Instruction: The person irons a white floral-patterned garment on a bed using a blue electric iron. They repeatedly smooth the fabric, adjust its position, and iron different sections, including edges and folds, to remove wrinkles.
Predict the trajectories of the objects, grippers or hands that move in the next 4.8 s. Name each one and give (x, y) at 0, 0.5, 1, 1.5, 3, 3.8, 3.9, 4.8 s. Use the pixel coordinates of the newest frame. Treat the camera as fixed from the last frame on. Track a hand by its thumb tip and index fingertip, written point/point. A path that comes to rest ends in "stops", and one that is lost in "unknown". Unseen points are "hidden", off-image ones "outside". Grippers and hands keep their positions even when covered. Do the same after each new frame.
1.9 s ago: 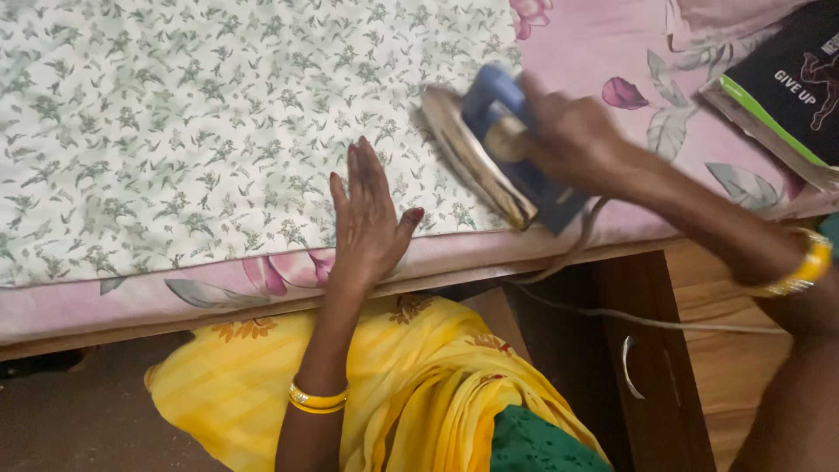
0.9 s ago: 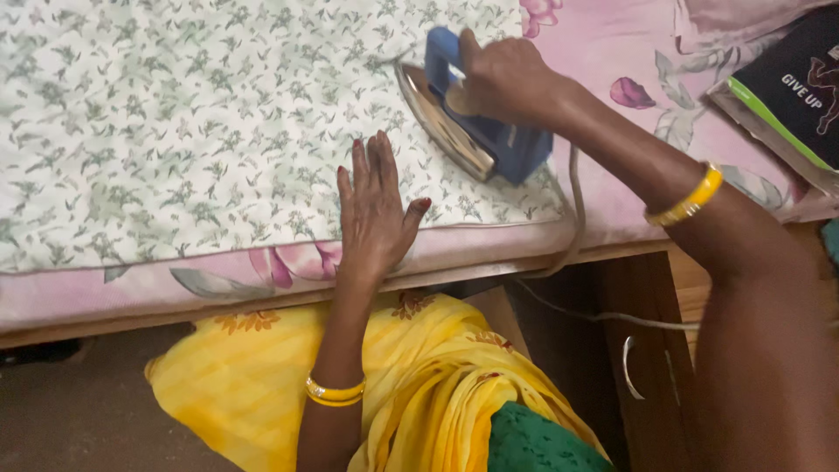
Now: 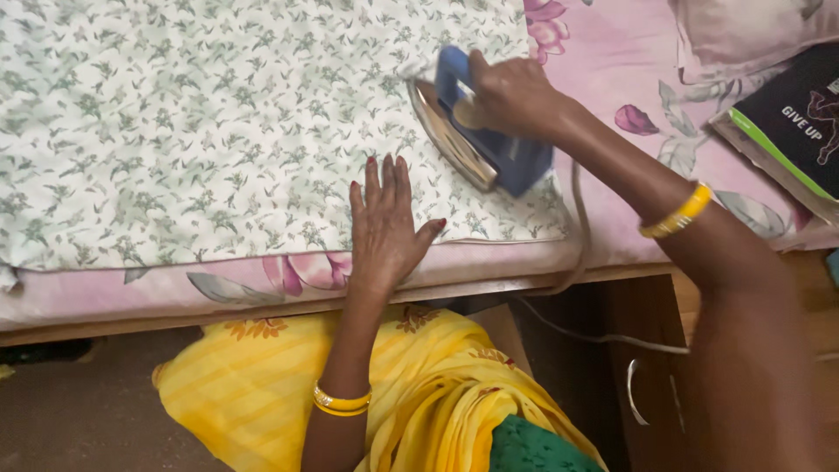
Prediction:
blue electric iron: (480, 125) (499, 199) (422, 144) (461, 225) (259, 232) (235, 237) (200, 238) (162, 262)
left hand: (445, 222)/(395, 157) (452, 224)/(380, 157) (373, 223)/(327, 174) (148, 248)/(111, 259) outside outside outside outside
right hand: (471, 106)/(481, 70) (489, 182)/(489, 141) (413, 127)/(413, 89) (461, 215)/(438, 151) (238, 211)/(221, 185) (211, 221)/(185, 191) (173, 217)/(151, 192) (125, 229)/(101, 214)

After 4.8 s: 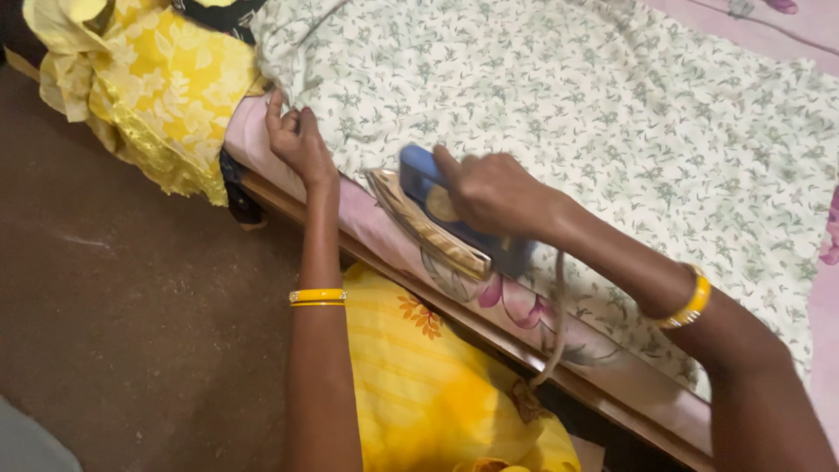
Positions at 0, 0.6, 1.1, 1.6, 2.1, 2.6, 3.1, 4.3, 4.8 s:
blue electric iron: (450, 214) (451, 203) (415, 170) (495, 210) (443, 152) (534, 208) (477, 134) (509, 129) (558, 166)
white garment with green floral print: (544, 138) (543, 130) (537, 137) (543, 136) (541, 139) (540, 140) (541, 141) (538, 119) (538, 119)
left hand: (308, 109)/(279, 86) (308, 103)/(280, 82) (301, 106)/(276, 86) (327, 103)/(287, 83) (306, 102)/(284, 84) (300, 105)/(286, 89) (300, 100)/(283, 83) (467, 179)/(435, 130) (468, 182)/(452, 135)
right hand: (451, 178)/(442, 159) (458, 171)/(447, 147) (410, 142)/(403, 108) (504, 176)/(496, 141) (434, 131)/(435, 83) (540, 177)/(540, 151) (470, 117)/(485, 72) (499, 110)/(523, 71) (552, 145)/(574, 93)

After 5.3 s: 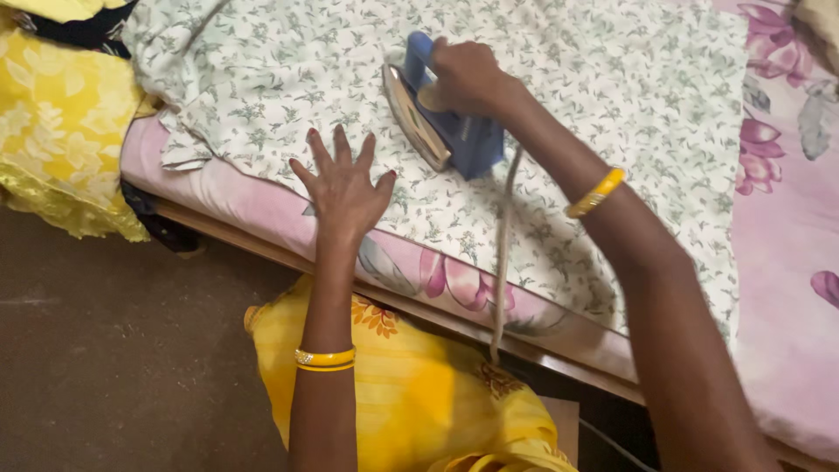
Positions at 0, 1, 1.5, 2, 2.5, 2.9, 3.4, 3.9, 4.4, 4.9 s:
blue electric iron: (444, 110) (480, 104) (559, 164) (523, 103) (607, 181) (553, 108) (639, 186) (598, 112) (688, 200) (665, 132)
left hand: (395, 175)/(370, 133) (392, 176)/(366, 135) (404, 175)/(383, 133) (509, 215)/(490, 166) (506, 214)/(489, 166) (503, 212)/(487, 164) stops
right hand: (434, 94)/(445, 41) (471, 87)/(489, 51) (547, 143)/(575, 105) (514, 82)/(538, 44) (598, 163)/(635, 113) (549, 83)/(572, 29) (632, 166)/(664, 134) (597, 90)/(627, 41) (678, 177)/(721, 144) (663, 109)/(701, 78)

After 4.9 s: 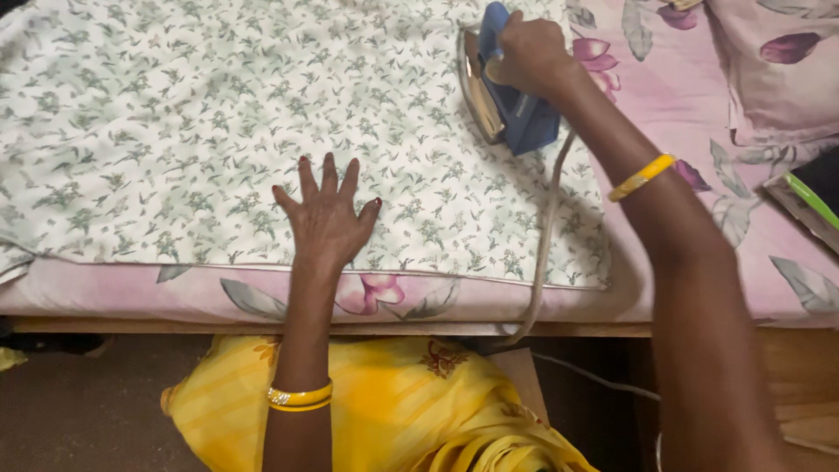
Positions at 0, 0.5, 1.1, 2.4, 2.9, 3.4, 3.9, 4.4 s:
blue electric iron: (507, 84) (557, 145) (550, 82) (581, 121) (573, 64) (552, 95) (535, 67) (503, 87)
left hand: (377, 204)/(352, 163) (386, 204)/(361, 155) (494, 228)/(480, 180) (491, 231)/(474, 182) (494, 235)/(478, 182) (488, 238)/(471, 186) (498, 240)/(471, 169) (487, 242)/(466, 183)
right hand: (497, 63)/(519, 26) (547, 121)/(577, 94) (544, 58)/(560, 45) (568, 104)/(605, 73) (564, 46)/(582, 20) (542, 80)/(566, 52) (521, 59)/(547, 34) (487, 72)/(512, 38)

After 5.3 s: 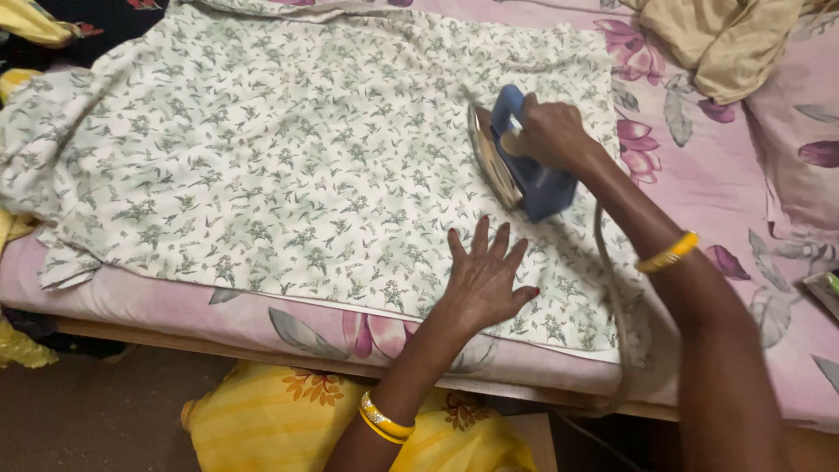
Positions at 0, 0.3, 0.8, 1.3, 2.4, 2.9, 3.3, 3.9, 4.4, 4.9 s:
blue electric iron: (522, 155) (513, 118) (503, 162) (474, 110) (437, 132) (414, 125) (409, 152) (375, 145) (485, 210) (656, 272)
left hand: (536, 295)/(521, 240) (525, 273)/(518, 225) (395, 213)/(368, 177) (399, 218)/(373, 183) (403, 219)/(373, 182) (402, 221)/(364, 185) (386, 201)/(338, 161) (374, 182)/(313, 155) (384, 206)/(341, 166) (372, 207)/(340, 173)
right hand: (511, 140)/(532, 109) (506, 102)/(524, 80) (494, 146)/(511, 117) (466, 94)/(483, 66) (424, 124)/(439, 91) (405, 114)/(419, 84) (396, 145)/(406, 114) (361, 133)/(367, 98) (473, 197)/(481, 153) (654, 255)/(684, 232)

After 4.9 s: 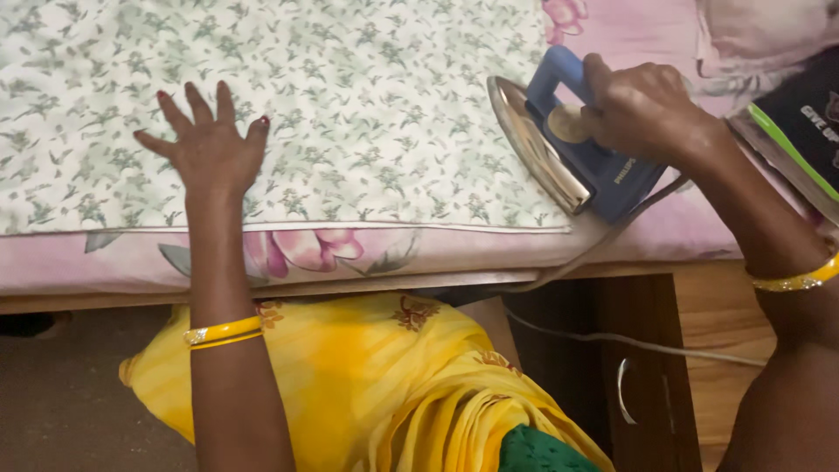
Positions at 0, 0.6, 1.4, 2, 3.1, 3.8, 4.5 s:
blue electric iron: (574, 136) (606, 37) (618, 61) (618, 61) (618, 61) hidden hidden
white garment with green floral print: (243, 59) (243, 59) (243, 59) (244, 80) (264, 207) (314, 155) (248, 124)
left hand: (263, 120)/(217, 84) (265, 127)/(230, 97) (115, 223)/(46, 234) (93, 194)/(47, 193) (65, 380)/(42, 363) outside outside
right hand: (572, 118)/(601, 88) (648, 4)/(651, 9) (489, 183)/(486, 152) (489, 206)/(473, 197) (448, 404)/(447, 383) outside outside

